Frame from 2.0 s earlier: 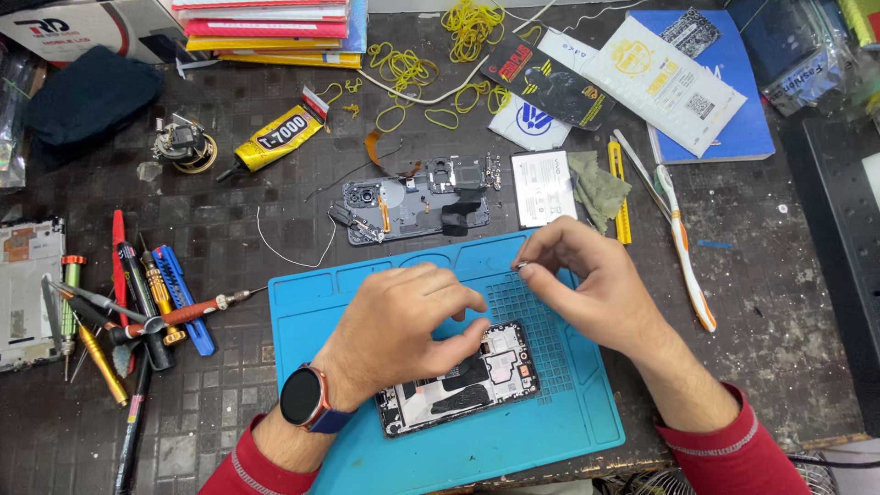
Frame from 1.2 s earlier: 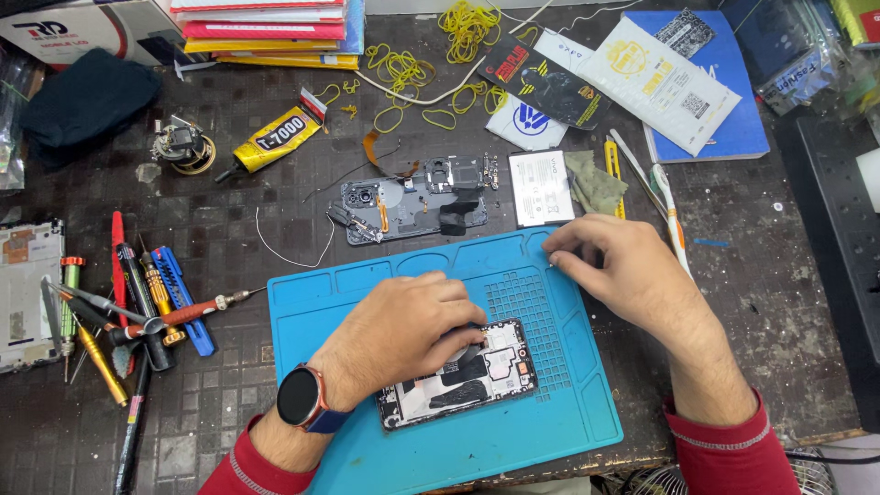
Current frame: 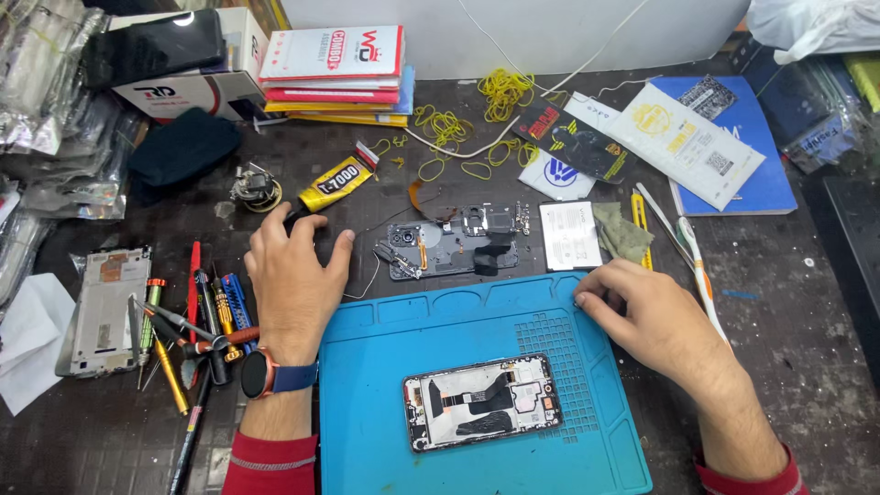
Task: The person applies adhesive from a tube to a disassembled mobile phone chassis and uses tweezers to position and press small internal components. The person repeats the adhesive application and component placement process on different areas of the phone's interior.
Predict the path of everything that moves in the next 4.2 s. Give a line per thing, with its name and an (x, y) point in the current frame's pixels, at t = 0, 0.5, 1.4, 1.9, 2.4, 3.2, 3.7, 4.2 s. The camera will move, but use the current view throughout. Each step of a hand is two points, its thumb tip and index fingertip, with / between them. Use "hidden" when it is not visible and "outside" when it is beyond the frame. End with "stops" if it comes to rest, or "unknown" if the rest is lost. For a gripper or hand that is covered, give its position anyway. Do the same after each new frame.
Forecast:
yellow T-7000 glue tube: (335, 182) (336, 185) (322, 186) (595, 352) (601, 318) (623, 298) (607, 314) (638, 292)
left hand: (350, 236)/(322, 224) (321, 234)/(299, 222) (279, 210)/(293, 214) (506, 325)/(517, 341) (513, 341)/(505, 363) (464, 336)/(437, 348) (485, 342)/(462, 342) (484, 345)/(493, 348)
right hand: (580, 299)/(583, 293) (579, 298)/(584, 292) (586, 300)/(591, 293) (587, 392)/(545, 325) (590, 314)/(565, 312) (626, 289)/(592, 284) (586, 337)/(563, 317) (629, 301)/(600, 284)

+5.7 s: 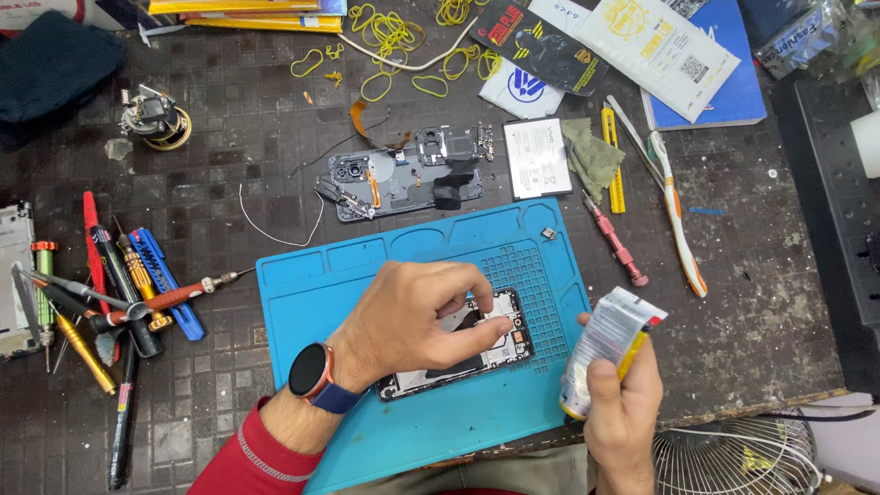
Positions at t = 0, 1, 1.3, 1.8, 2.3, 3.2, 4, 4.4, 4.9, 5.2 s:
yellow T-7000 glue tube: (605, 352) (583, 235) stops
metal tweezers: (633, 135) (640, 141) (685, 117) (817, 196) (611, 333) (605, 328) (604, 329) (607, 331) (599, 325) (595, 319)
left hand: (500, 328)/(472, 310) (485, 311)/(466, 302) (483, 311)/(466, 302) (479, 312)/(466, 293) (484, 313)/(469, 298) (481, 313)/(470, 297) (495, 355)/(473, 296) stops
right hand: (600, 351)/(597, 315) (646, 159)/(655, 148) (700, 137)/(708, 135) (757, 201)/(787, 205) (570, 346)/(573, 334) (562, 334)/(563, 334) (562, 334)/(563, 336) (567, 335)/(563, 337) (563, 333)/(559, 334) (557, 330)/(558, 332)

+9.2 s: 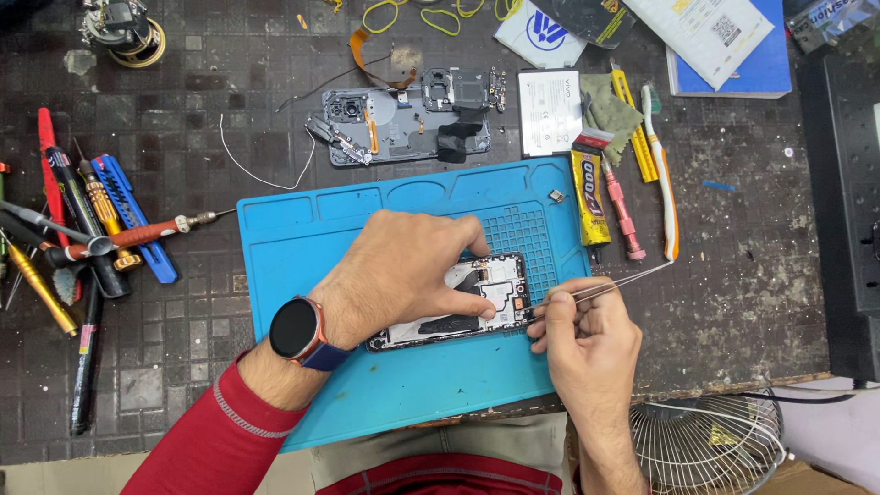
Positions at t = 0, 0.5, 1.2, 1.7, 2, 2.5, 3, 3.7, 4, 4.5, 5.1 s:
metal tweezers: (600, 289) (595, 282) (603, 288) (601, 290) (598, 282) (601, 287) (624, 302) (609, 319) (604, 311) stops
left hand: (489, 313)/(470, 251) (490, 314)/(472, 252) (490, 314)/(471, 253) (491, 312)/(472, 252) (494, 311)/(473, 252) (493, 311)/(472, 253) (480, 357)/(467, 258) (481, 347)/(466, 258) (485, 344)/(463, 261) stops
right hand: (556, 291)/(554, 297) (553, 289)/(552, 296) (565, 291)/(558, 295) (557, 292)/(558, 297) (554, 286)/(556, 295) (563, 291)/(550, 293) (571, 299)/(580, 287) (557, 314)/(562, 307) (554, 313)/(556, 305) stops

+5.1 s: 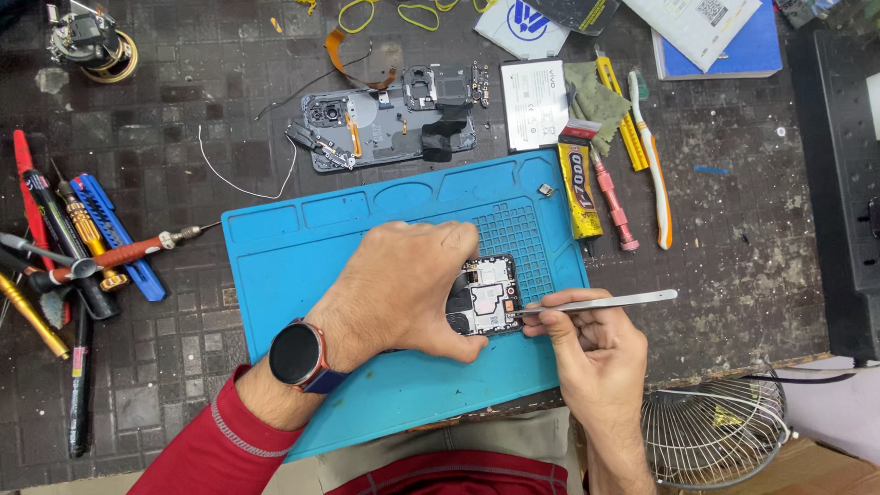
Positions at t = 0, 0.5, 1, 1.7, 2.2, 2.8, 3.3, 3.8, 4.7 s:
metal tweezers: (595, 304) (604, 322) (596, 346) (585, 366) (594, 369) (600, 367) (584, 382) (592, 373) (609, 325)
right hand: (547, 309)/(548, 300) (549, 318)/(554, 311) (537, 325)/(550, 316) (532, 334)/(550, 337) (537, 333)/(561, 342) (539, 333)/(566, 337) (528, 331)/(555, 344) (532, 328)/(561, 338) (545, 316)/(546, 304)

